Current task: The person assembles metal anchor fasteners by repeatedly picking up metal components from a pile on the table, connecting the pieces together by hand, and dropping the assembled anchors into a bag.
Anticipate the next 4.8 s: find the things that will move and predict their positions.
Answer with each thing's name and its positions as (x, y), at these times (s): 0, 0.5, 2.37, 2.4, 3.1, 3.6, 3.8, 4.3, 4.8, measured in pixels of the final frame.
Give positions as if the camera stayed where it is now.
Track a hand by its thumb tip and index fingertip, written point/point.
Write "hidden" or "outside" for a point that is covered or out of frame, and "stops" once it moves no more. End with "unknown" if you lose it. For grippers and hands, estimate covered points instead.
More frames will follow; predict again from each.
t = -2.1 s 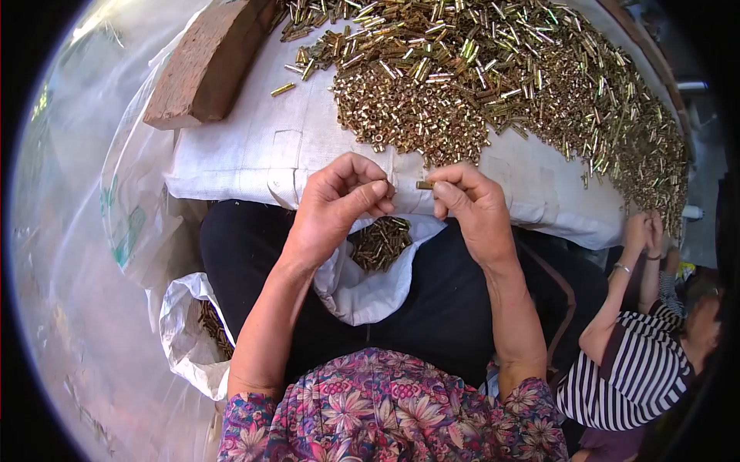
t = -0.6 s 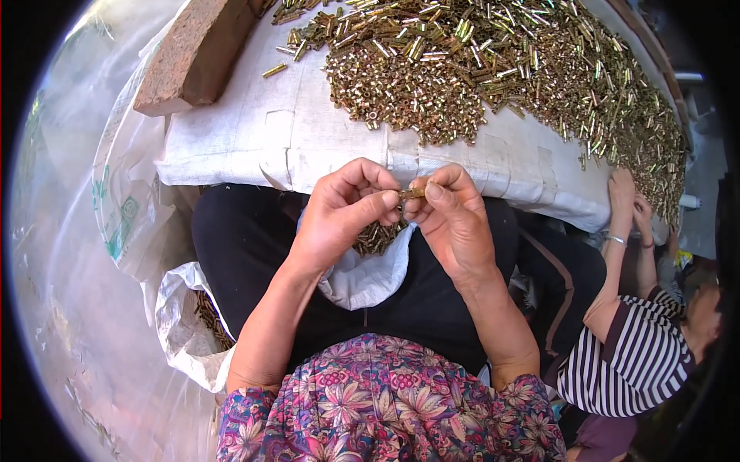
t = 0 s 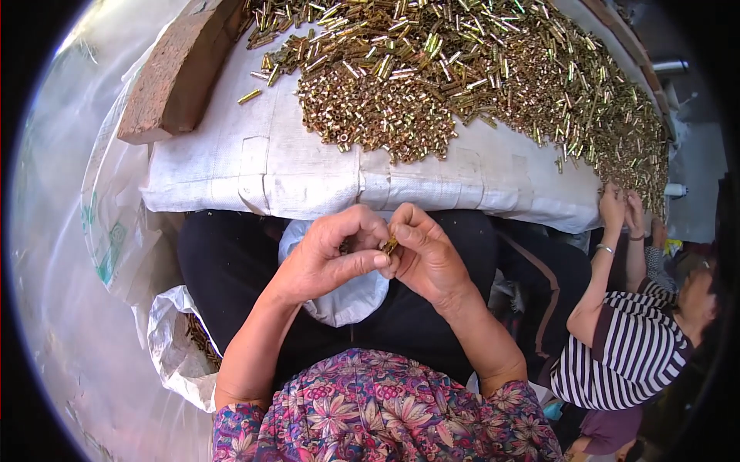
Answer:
brass-colored anchor sleeve: hidden hidden (388, 215) (388, 216) (397, 238) (385, 262) hidden hidden hidden
small metal cone nut: hidden hidden (374, 214) (374, 216) (389, 241) (375, 267) hidden hidden hidden
left hand: (386, 257)/(377, 241) (352, 252)/(345, 245) (367, 211)/(370, 210) (367, 213)/(370, 212) (383, 241)/(377, 238) (372, 273)/(373, 265) (356, 247)/(349, 244) (339, 155)/(329, 148) (331, 154)/(326, 148)
right hand: (406, 223)/(398, 227) (440, 165)/(432, 172) (402, 218)/(399, 211) (401, 220)/(399, 212) (409, 234)/(409, 235) (400, 253)/(397, 244) (467, 122)/(467, 113) (464, 112)/(461, 93) (463, 129)/(460, 123)

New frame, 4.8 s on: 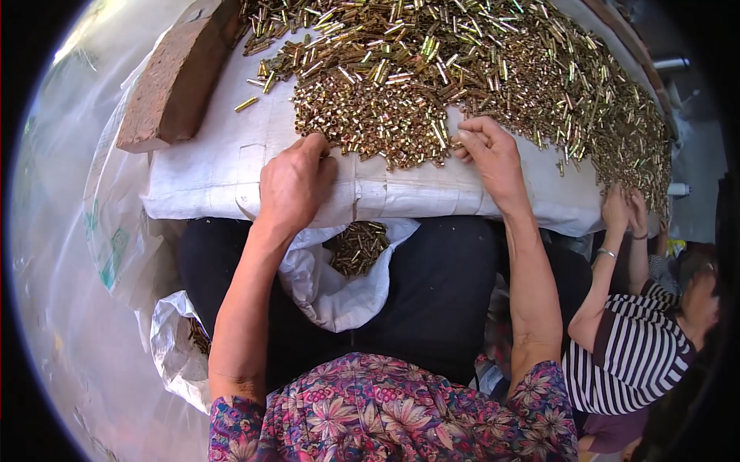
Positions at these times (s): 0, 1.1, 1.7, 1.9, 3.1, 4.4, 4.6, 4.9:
brass-colored anchor sleeve: (458, 141) (392, 218) (388, 255) (388, 254) hidden hidden hidden hidden
brass-colored anchor sleeve: hidden hidden hidden hidden (395, 199) (389, 240) (386, 248) (387, 270)
left hand: (328, 162)/(322, 156) (376, 225)/(370, 226) (383, 262)/(375, 257) (382, 261)/(378, 255) (334, 198)/(345, 190) (369, 245)/(366, 239) (374, 254)/(373, 248) (374, 275)/(379, 266)
right hand: (461, 134)/(457, 128) (406, 202)/(397, 211) (400, 228)/(395, 249) (403, 229)/(391, 249) (410, 201)/(404, 199) (401, 235)/(397, 233) (399, 245)/(397, 244) (404, 264)/(400, 264)

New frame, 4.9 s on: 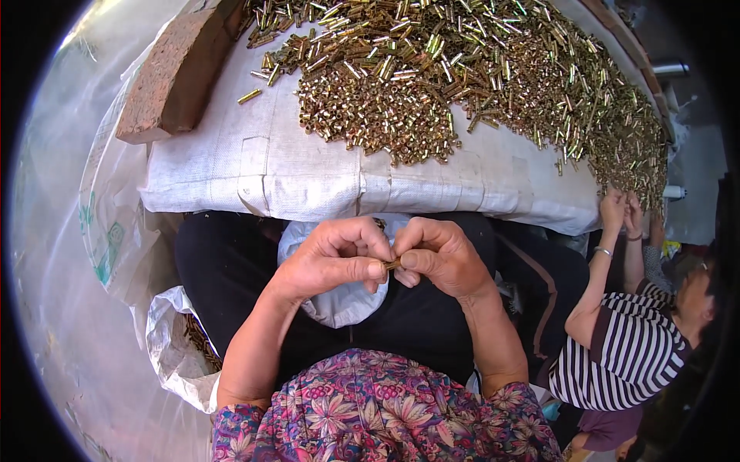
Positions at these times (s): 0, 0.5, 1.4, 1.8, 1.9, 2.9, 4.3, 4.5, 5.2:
brass-colored anchor sleeve: hidden (454, 116) (419, 177) (393, 198) (392, 200) (394, 210) (395, 211) (394, 214) (394, 241)
small metal cone nut: hidden hidden (367, 176) (379, 201) (378, 206) (381, 206) (383, 209) (383, 211) (382, 241)
left hand: (379, 269)/(384, 259) (340, 170)/(330, 162) (363, 178)/(362, 178) (371, 202)/(368, 198) (370, 203)/(368, 201) (366, 197)/(370, 202) (374, 203)/(376, 206) (375, 205)/(377, 208) (375, 240)/(374, 240)
right hand: (409, 258)/(404, 258) (446, 117)/(451, 111) (436, 165)/(432, 167) (413, 186)/(408, 192) (413, 189)/(408, 195) (412, 208)/(411, 210) (411, 210)/(412, 216) (411, 212)/(412, 217) (413, 235)/(409, 240)

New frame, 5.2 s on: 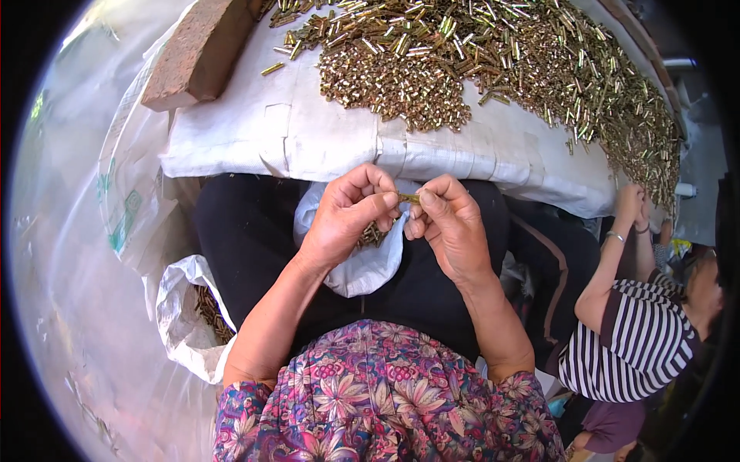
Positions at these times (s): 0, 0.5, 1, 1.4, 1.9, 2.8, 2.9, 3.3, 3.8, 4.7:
brass-colored anchor sleeve: (409, 198) (395, 239) (382, 252) (379, 251) (381, 264) (381, 271) (381, 271) (378, 266) (381, 262) hidden
small metal cone nut: (398, 196) (382, 238) (372, 251) (369, 250) (367, 264) (371, 274) (371, 274) (370, 265) hidden hidden
left hand: (392, 195)/(390, 196) (374, 235)/(375, 233) (361, 249)/(363, 247) (358, 242)/(358, 244) (354, 254)/(357, 254) (360, 268)/(360, 268) (360, 267)/(361, 270) (364, 261)/(363, 264) (361, 260)/(374, 256) (360, 208)/(350, 204)
right hand: (428, 194)/(424, 198) (409, 247)/(409, 238) (394, 255)/(398, 251) (391, 255)/(394, 253) (394, 265)/(396, 258) (395, 275)/(399, 271) (394, 272)/(398, 269) (390, 269)/(394, 268) (391, 264)/(392, 263) (482, 100)/(492, 96)

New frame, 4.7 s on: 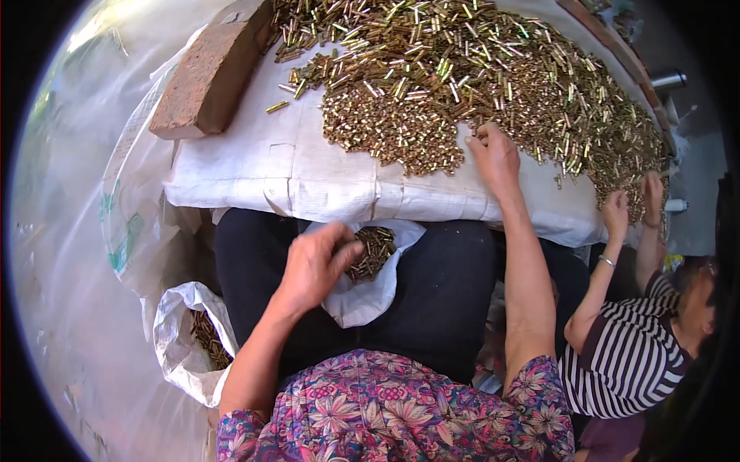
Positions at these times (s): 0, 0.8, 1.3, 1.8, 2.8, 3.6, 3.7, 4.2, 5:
brass-colored anchor sleeve: hidden (473, 144) (455, 173) (395, 202) (389, 235) hidden hidden hidden hidden
brass-colored anchor sleeve: hidden hidden hidden hidden hidden hidden (478, 130) (471, 132) (402, 216)
left hand: (357, 248)/(348, 244) (369, 161)/(356, 153) (339, 165)/(329, 160) (354, 197)/(358, 197) (375, 232)/(373, 231) (347, 220)/(339, 218) (329, 188)/(319, 184) (341, 155)/(326, 152) (356, 206)/(361, 200)
right hand: (473, 139)/(482, 134) (477, 154)/(477, 141) (465, 171)/(469, 173) (415, 197)/(413, 198) (411, 224)/(408, 226) (476, 154)/(478, 157) (481, 139)/(487, 139) (476, 142)/(479, 141) (418, 216)/(413, 214)

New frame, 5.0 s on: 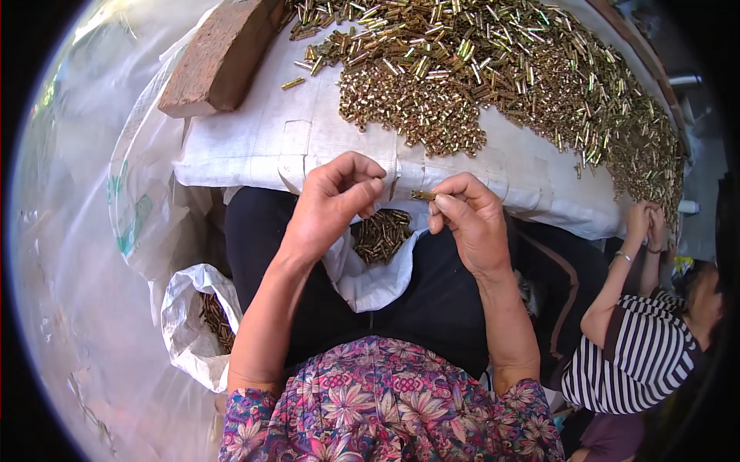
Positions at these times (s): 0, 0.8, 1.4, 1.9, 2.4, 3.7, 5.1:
brass-colored anchor sleeve: (424, 196) (413, 214) (410, 237) hidden hidden hidden hidden
small metal cone nut: hidden (401, 213) (401, 235) hidden hidden hidden hidden
brass-colored anchor sleeve: hidden hidden hidden hidden (500, 100) (410, 178) hidden
left hand: (377, 184)/(382, 178) (391, 205)/(392, 207) (395, 228)/(398, 226) (386, 233)/(376, 236) (353, 136)/(344, 132) (387, 178)/(392, 176) (357, 198)/(352, 199)
right hand: (441, 197)/(436, 195) (432, 213)/(427, 212) (428, 233)/(424, 235) (489, 139)/(487, 140) (499, 110)/(506, 96) (427, 174)/(424, 174) (466, 119)/(468, 120)

